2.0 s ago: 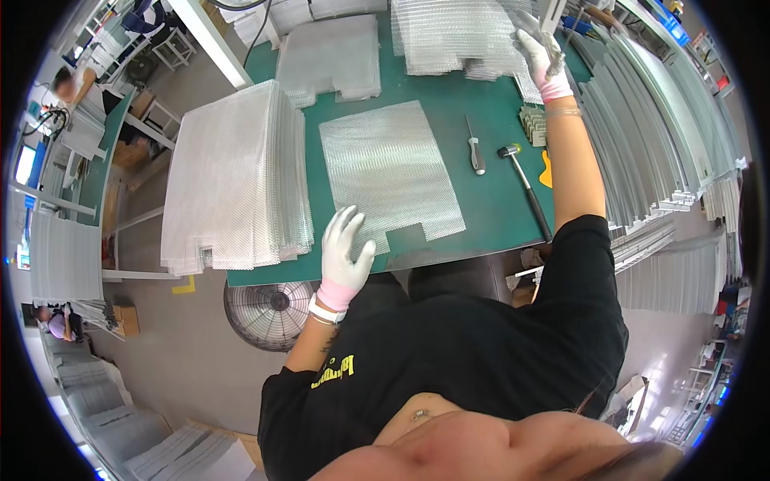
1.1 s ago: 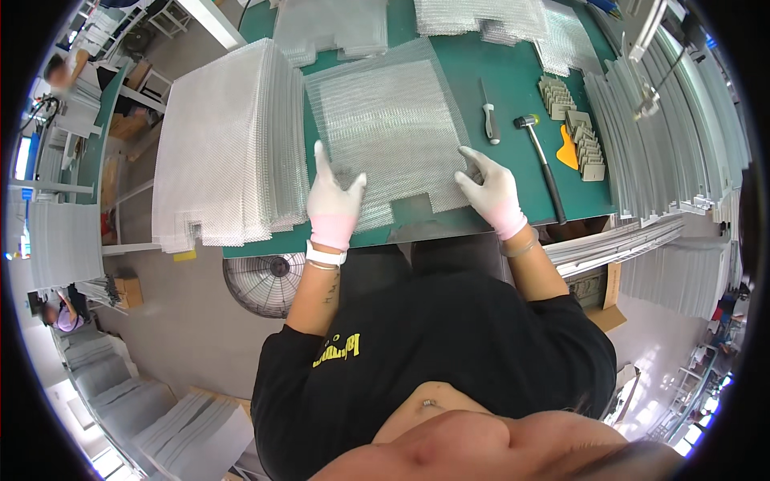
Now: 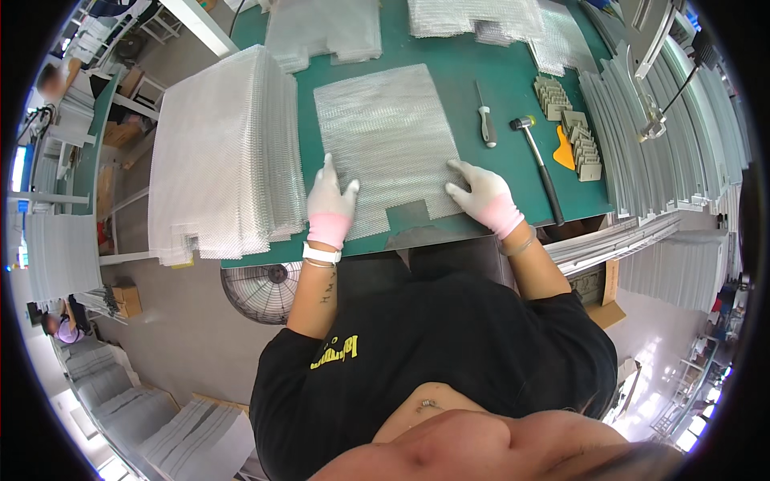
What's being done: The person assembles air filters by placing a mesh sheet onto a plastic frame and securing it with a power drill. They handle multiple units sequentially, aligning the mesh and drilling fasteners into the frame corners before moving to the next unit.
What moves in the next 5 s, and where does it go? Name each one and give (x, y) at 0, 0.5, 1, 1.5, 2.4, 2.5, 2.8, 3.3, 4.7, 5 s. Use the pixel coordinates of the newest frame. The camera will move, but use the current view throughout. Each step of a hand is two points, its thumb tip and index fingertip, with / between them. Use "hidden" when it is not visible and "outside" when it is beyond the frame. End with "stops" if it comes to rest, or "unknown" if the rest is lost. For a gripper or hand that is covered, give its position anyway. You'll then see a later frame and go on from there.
fine metal mesh sheet: (322, 26) (322, 26) (308, 16) (306, 17) (303, 11) (302, 6) (288, 13) (359, 141) (397, 140) (397, 140)
left hand: (356, 183)/(327, 154) (357, 182)/(349, 160) stops
right hand: (450, 185)/(452, 162) (359, 38)/(367, 28) (342, 43)/(360, 23) (349, 34)/(361, 23) outside outside outside (469, 187)/(463, 154) (485, 117)/(487, 109) (535, 47)/(551, 52)

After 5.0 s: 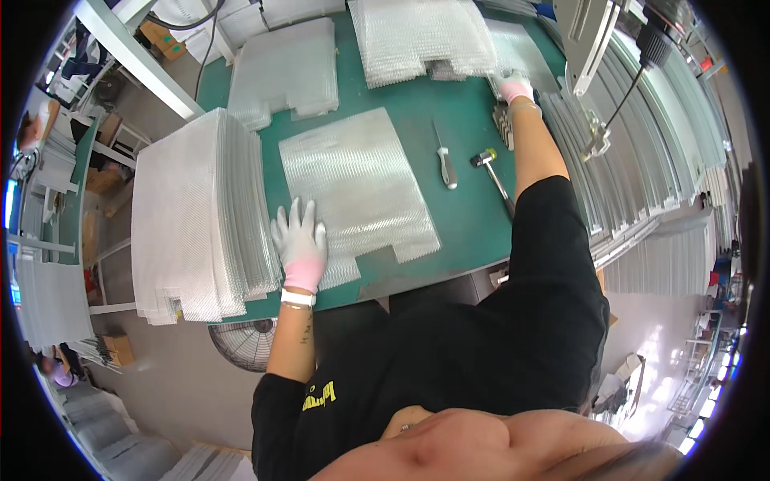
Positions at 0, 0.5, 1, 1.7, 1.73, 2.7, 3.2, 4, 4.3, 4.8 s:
stack of notched metal mesh sheets: (357, 192) (357, 192) (357, 192) (357, 192) (357, 192) (357, 192) (357, 192) (357, 192) (357, 192) (364, 214)
shiny metal mesh sheet: (517, 54) (504, 54) (538, 36) (391, 93) (369, 115) (345, 187) (348, 191) (357, 220) (357, 220) hidden
grey-green plastic latch: hidden hidden hidden hidden hidden hidden hidden hidden (557, 169) (438, 266)
right hand: (493, 74)/(510, 76) (497, 64)/(509, 68) (553, 56)/(556, 58) (454, 195)/(512, 151) (424, 227)/(486, 175) (419, 226)/(430, 184) (416, 224)/(424, 188) (542, 138)/(543, 128) (559, 131)/(559, 110) (451, 267)/(450, 253)

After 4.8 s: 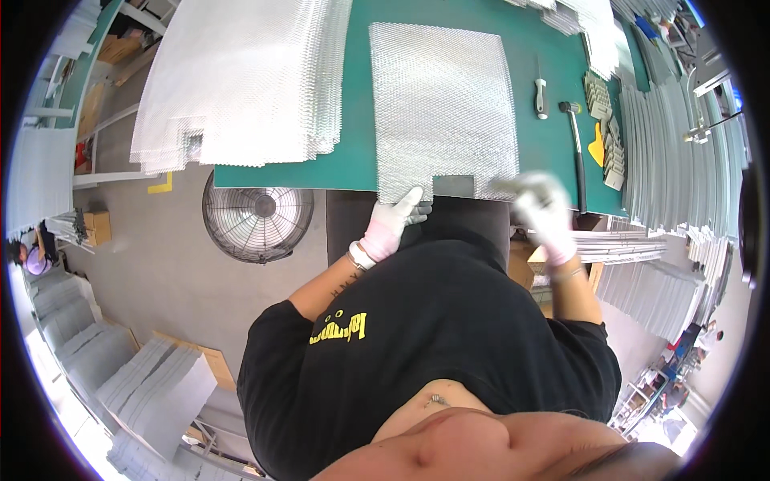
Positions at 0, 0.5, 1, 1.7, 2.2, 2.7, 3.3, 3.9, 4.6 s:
stack of notched metal mesh sheets: (444, 108) (441, 118) (445, 117) (441, 119) (436, 119) (437, 121) (447, 132) (452, 139) (458, 132)
grey-green plastic latch: (508, 188) (451, 220) (425, 237) (451, 213) (434, 215) (438, 208) (478, 221) (474, 219) (455, 208)
left hand: (416, 192)/(423, 191) (407, 206)/(414, 202) (395, 206)/(392, 203) (420, 204)/(423, 202) (429, 210)/(432, 211) (428, 212)/(438, 208) (465, 195)/(483, 163) (461, 200)/(478, 180) (384, 105)/(372, 83)
right hand: (520, 193)/(523, 179) (454, 221)/(447, 210) (425, 231)/(434, 213) (458, 212)/(451, 212) (473, 198)/(460, 207) (469, 199)/(457, 207) (486, 210)/(467, 207) (476, 202)/(460, 206) (506, 156)/(522, 139)

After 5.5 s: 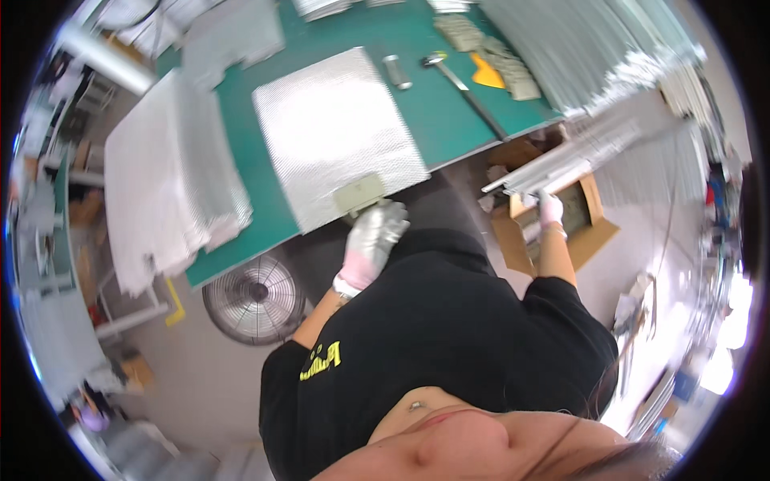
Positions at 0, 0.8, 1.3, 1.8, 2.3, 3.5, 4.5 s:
stack of notched metal mesh sheets: (338, 137) (338, 137) (338, 137) (338, 137) (338, 137) (299, 105) (311, 104)
grey-green plastic latch: (359, 194) (359, 194) (359, 194) (359, 194) (359, 194) (313, 153) (323, 148)
aluminium frame strip: (577, 172) (542, 161) (496, 187) (431, 273) (426, 285) (433, 219) (441, 215)
left hand: (369, 210)/(385, 200) (408, 232)/(418, 226) (407, 225)/(423, 203) (230, 290)/(256, 266) (314, 218)/(286, 207) (359, 122)/(375, 115) (368, 114)/(388, 116)
right hand: (537, 189)/(535, 197) (531, 155)/(527, 156) (492, 177)/(470, 182) (651, 122)/(641, 114) (430, 65)/(419, 74) (414, 175)/(401, 147) (421, 173)/(411, 147)

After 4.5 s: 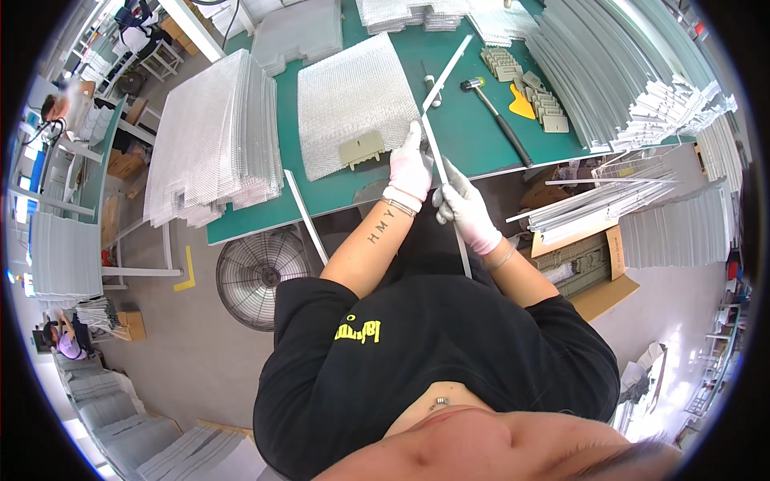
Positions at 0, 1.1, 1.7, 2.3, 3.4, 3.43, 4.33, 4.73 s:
stack of notched metal mesh sheets: (357, 105) (349, 113) (353, 88) (288, 25) (354, 37) (351, 38) (336, 89) (389, 187)
grey-green plastic latch: (361, 148) (372, 158) (392, 165) (370, 140) (378, 132) (377, 131) (351, 140) (352, 141)
aluminium frame strip: (457, 228) (465, 215) (468, 213) (407, 219) (416, 152) (415, 152) (396, 114) (396, 113)
left hand: (406, 123)/(424, 129) (314, 179)/(294, 155) (316, 195)/(296, 159) (243, 196)/(232, 154) (307, 110)/(286, 94) (305, 100)/(284, 98) (261, 133)/(238, 109) (322, 263)/(352, 230)
right hand: (445, 184)/(440, 160) (422, 138)/(419, 135) (449, 147)/(443, 134) (469, 97)/(464, 87) (476, 47)/(470, 38) (475, 44)/(469, 36) (448, 42)/(443, 33) (527, 163)/(516, 160)

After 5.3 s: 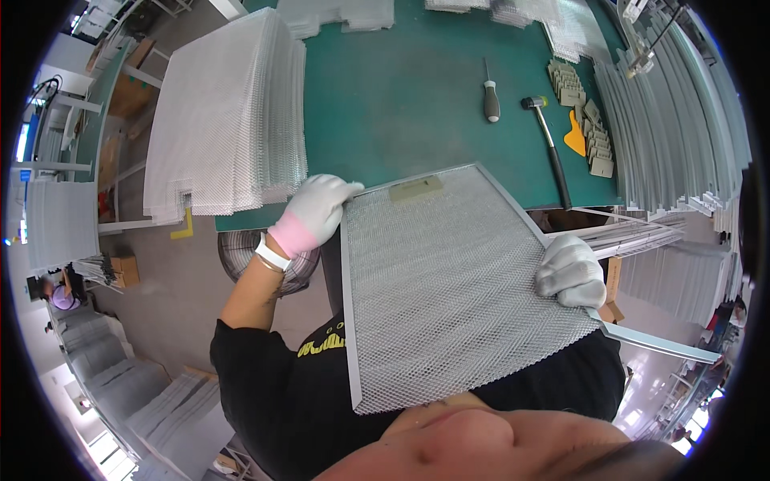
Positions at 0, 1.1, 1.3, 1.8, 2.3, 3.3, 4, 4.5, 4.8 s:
stack of notched metal mesh sheets: (451, 289) (451, 280) (461, 222) (457, 261) (460, 283) (416, 205) (425, 127) (400, 137) (400, 167)
grey-green plastic latch: (415, 188) (434, 182) (441, 180) (418, 174) (412, 184) hidden (418, 189) (412, 202) (408, 209)
aluminium frame strip: (476, 166) (484, 165) (500, 166) (477, 156) (473, 158) (472, 170) (492, 178) (490, 193) (488, 200)
left hand: (342, 205)/(356, 189) (422, 190)/(433, 199) (302, 300)/(312, 275) (369, 364)/(373, 331) (367, 237)/(387, 202) (292, 273)/(297, 238) (283, 130)/(272, 117) (280, 121)/(268, 109) (300, 142)/(293, 137)
right hand: (563, 303)/(564, 298) (565, 299)/(565, 285) (587, 222)/(569, 200) (587, 255)/(578, 238) (578, 288)/(568, 271) (573, 221)/(556, 177) (550, 112)/(612, 32) (581, 112)/(531, 68) (523, 129)/(478, 104)

